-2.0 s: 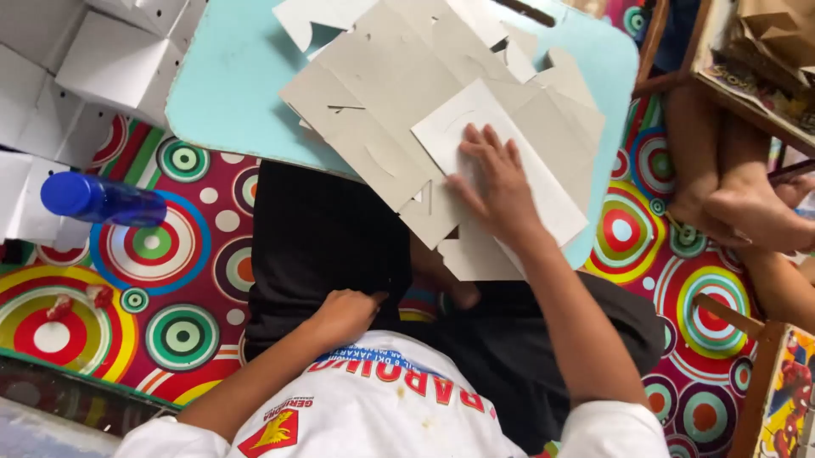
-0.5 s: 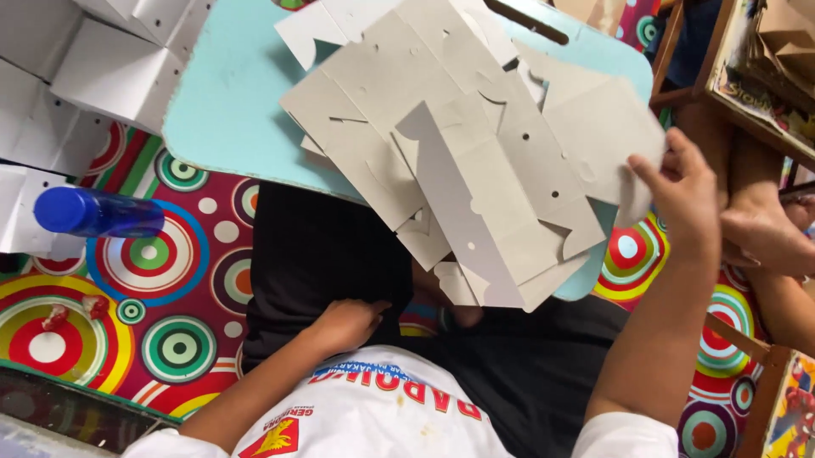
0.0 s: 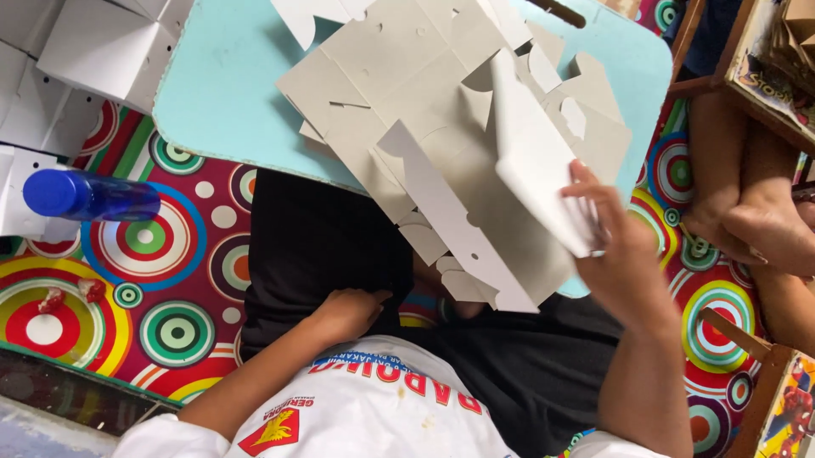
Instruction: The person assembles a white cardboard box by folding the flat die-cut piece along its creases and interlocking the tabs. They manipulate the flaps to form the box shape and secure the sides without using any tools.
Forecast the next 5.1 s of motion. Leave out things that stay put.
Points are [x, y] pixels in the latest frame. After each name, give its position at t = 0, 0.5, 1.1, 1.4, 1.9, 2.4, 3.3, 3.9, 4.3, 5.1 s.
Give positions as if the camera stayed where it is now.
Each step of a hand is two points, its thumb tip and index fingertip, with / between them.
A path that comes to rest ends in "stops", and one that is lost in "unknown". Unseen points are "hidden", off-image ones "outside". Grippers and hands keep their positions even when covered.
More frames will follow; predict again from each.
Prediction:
white die-cut cardboard box: [497, 197] [476, 200] [472, 208] [512, 189] [509, 178] [506, 179] [505, 200] [493, 214] [486, 229] [481, 157]
left hand: [380, 307]/[391, 293] [381, 306]/[386, 296] [382, 305]/[388, 295] [381, 308]/[391, 294] [382, 307]/[391, 293] [382, 306]/[394, 292] [382, 303]/[389, 295] [380, 306]/[386, 301] [380, 305]/[394, 296] [383, 299]/[383, 310]
right hand: [576, 244]/[566, 200] [522, 236]/[523, 202] [488, 265]/[508, 172] [670, 197]/[653, 180] [568, 132]/[564, 107] [498, 137]/[489, 77] [496, 226]/[536, 176] [476, 140]/[437, 98] [463, 158]/[451, 139] [588, 109]/[595, 113]

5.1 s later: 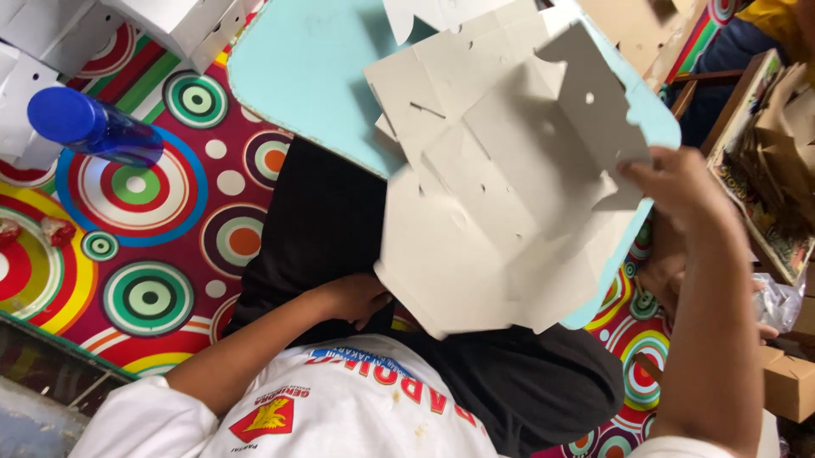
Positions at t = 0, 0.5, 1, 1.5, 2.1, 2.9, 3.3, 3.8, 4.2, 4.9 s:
white die-cut cardboard box: [512, 184] [475, 157] [472, 159] [476, 204] [480, 205] [487, 190] [487, 191] [500, 165] [502, 163] [496, 175]
left hand: [390, 300]/[385, 310] [386, 304]/[399, 296] [379, 303]/[390, 294] [382, 302]/[390, 291] [380, 300]/[387, 292] [385, 301]/[393, 297] [388, 299]/[395, 295] [413, 325]/[419, 318] [442, 308]/[469, 291] [452, 283]/[483, 243]
right hand: [622, 167]/[623, 171] [600, 265]/[578, 235] [565, 235]/[570, 230] [577, 256]/[641, 233] [502, 306]/[518, 250] [522, 236]/[512, 209] [535, 218]/[517, 186] [544, 210]/[539, 178] [545, 209]/[542, 179] [520, 224]/[518, 186]

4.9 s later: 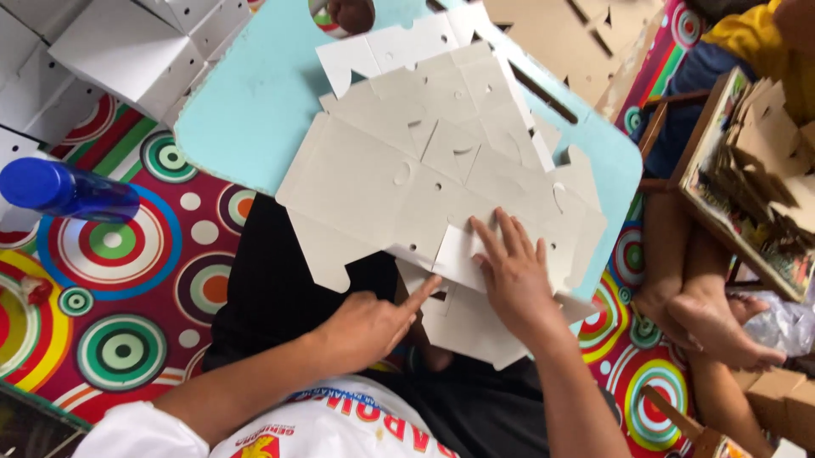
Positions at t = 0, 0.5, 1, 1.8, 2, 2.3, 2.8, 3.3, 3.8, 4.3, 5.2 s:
white die-cut cardboard box: [448, 210] [452, 217] [450, 216] [449, 217] [448, 219] [442, 218] [433, 228] [453, 225] [458, 230] [463, 231] [450, 226]
left hand: [409, 323]/[439, 279] [395, 313]/[438, 273] [392, 317]/[439, 274] [392, 317]/[440, 275] [395, 318]/[437, 273] [421, 337]/[438, 267] [396, 323]/[444, 280] [382, 318]/[441, 277] [393, 322]/[442, 278] stops
right hand: [478, 257]/[474, 219] [496, 243]/[492, 200] [519, 202]/[533, 176] [497, 193]/[495, 181] [456, 156]/[470, 126] [444, 163]/[454, 135] [428, 193]/[429, 171] [585, 222]/[598, 179] [568, 281]/[565, 262] [602, 328]/[606, 277] [537, 294]/[538, 295]

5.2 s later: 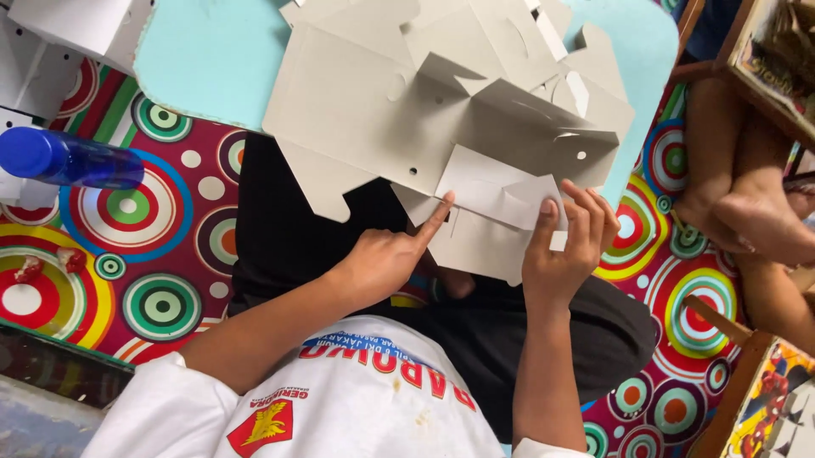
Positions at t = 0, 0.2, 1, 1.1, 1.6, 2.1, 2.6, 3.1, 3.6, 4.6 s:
white die-cut cardboard box: [446, 140] [446, 145] [442, 139] [442, 140] [450, 154] [456, 162] stops
left hand: [401, 247]/[446, 200] [399, 256]/[450, 209] [402, 247]/[433, 201] [401, 254]/[428, 209] [419, 246]/[435, 193] [445, 213]/[465, 187] [447, 215]/[459, 201] [451, 213]/[451, 208] stops
right hand: [547, 201]/[550, 203] [536, 193]/[549, 200] [518, 226]/[537, 236] [515, 233]/[534, 242] [527, 247]/[534, 251] [529, 243]/[540, 246] [518, 241]/[522, 239] [523, 242]/[509, 239] [502, 250]/[494, 253] [508, 245]/[502, 244]

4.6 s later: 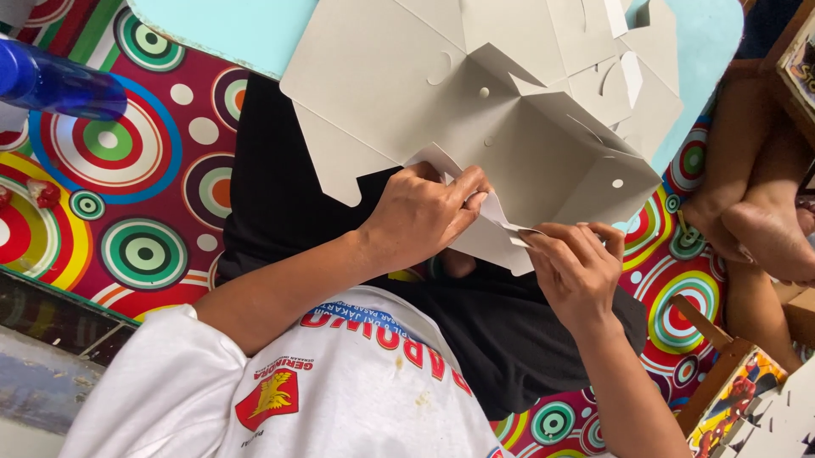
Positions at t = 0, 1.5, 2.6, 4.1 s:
white die-cut cardboard box: [486, 142] [476, 163] [466, 205] [452, 210]
left hand: [480, 200]/[477, 193] [449, 237]/[469, 231] [500, 181]/[509, 185] [497, 206]/[511, 207]
right hand: [531, 236]/[526, 234] [586, 210]/[578, 197] [583, 270]/[579, 274] [541, 243]/[576, 196]

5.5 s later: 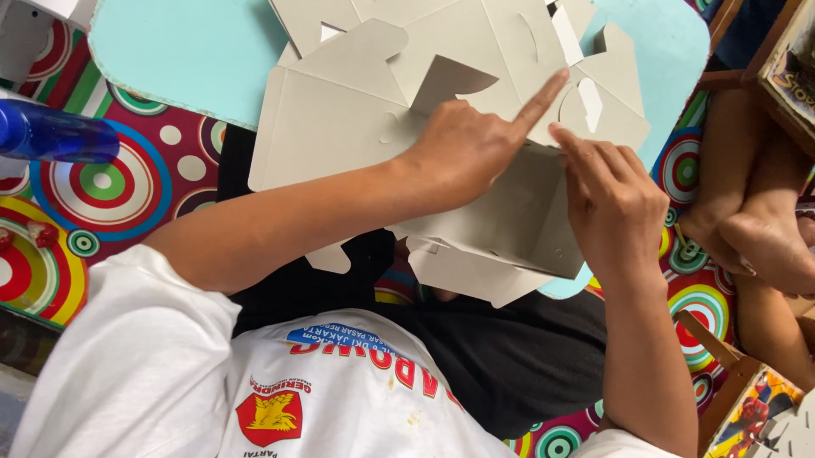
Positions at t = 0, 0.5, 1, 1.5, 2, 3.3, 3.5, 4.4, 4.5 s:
white die-cut cardboard box: [446, 191] [451, 182] [461, 174] [447, 173] [434, 177] [416, 195] [421, 196] [422, 192] [445, 192]
left hand: [477, 143]/[562, 76] [451, 120]/[455, 104] [389, 226]/[424, 173] [386, 240]/[380, 233] [407, 241]/[402, 236] [403, 255]/[401, 259] [403, 255]/[405, 265] [419, 270]/[426, 262] [442, 292]/[474, 264]
right hand: [581, 152]/[557, 129] [582, 155]/[577, 112] [554, 254]/[608, 217] [549, 248]/[562, 233] [521, 265]/[526, 260] [469, 273]/[456, 270] [469, 276]/[455, 276] [451, 260]/[445, 254] [479, 250]/[468, 248]

